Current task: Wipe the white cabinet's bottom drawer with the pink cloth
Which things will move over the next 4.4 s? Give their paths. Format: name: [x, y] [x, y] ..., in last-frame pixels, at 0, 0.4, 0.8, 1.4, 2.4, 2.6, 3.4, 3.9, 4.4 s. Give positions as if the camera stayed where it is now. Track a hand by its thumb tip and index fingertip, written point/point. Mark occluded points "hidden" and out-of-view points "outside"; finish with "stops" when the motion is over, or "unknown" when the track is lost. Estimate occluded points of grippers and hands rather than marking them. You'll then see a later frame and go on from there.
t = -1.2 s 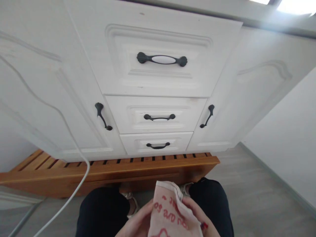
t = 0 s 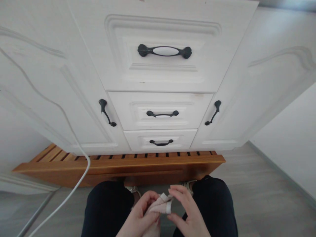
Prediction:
pink cloth with red print: [159, 207] [162, 218] [156, 211] [159, 209] [163, 196] [161, 195] [156, 193] [150, 207] [156, 208]
left hand: [158, 215]/[160, 206] [157, 197]/[161, 204] [159, 198]/[153, 200] [150, 198]/[151, 196] [153, 207]/[154, 193] [153, 206]/[157, 192] [156, 189]/[164, 192] [157, 204]/[155, 203] [154, 205]/[154, 190]
right hand: [170, 215]/[168, 196] [164, 205]/[162, 206] [163, 213]/[162, 212] [160, 229]/[160, 229] [172, 195]/[169, 192] [172, 200]/[169, 195] [160, 200]/[157, 201] [149, 210]/[154, 210] [159, 196]/[156, 191]

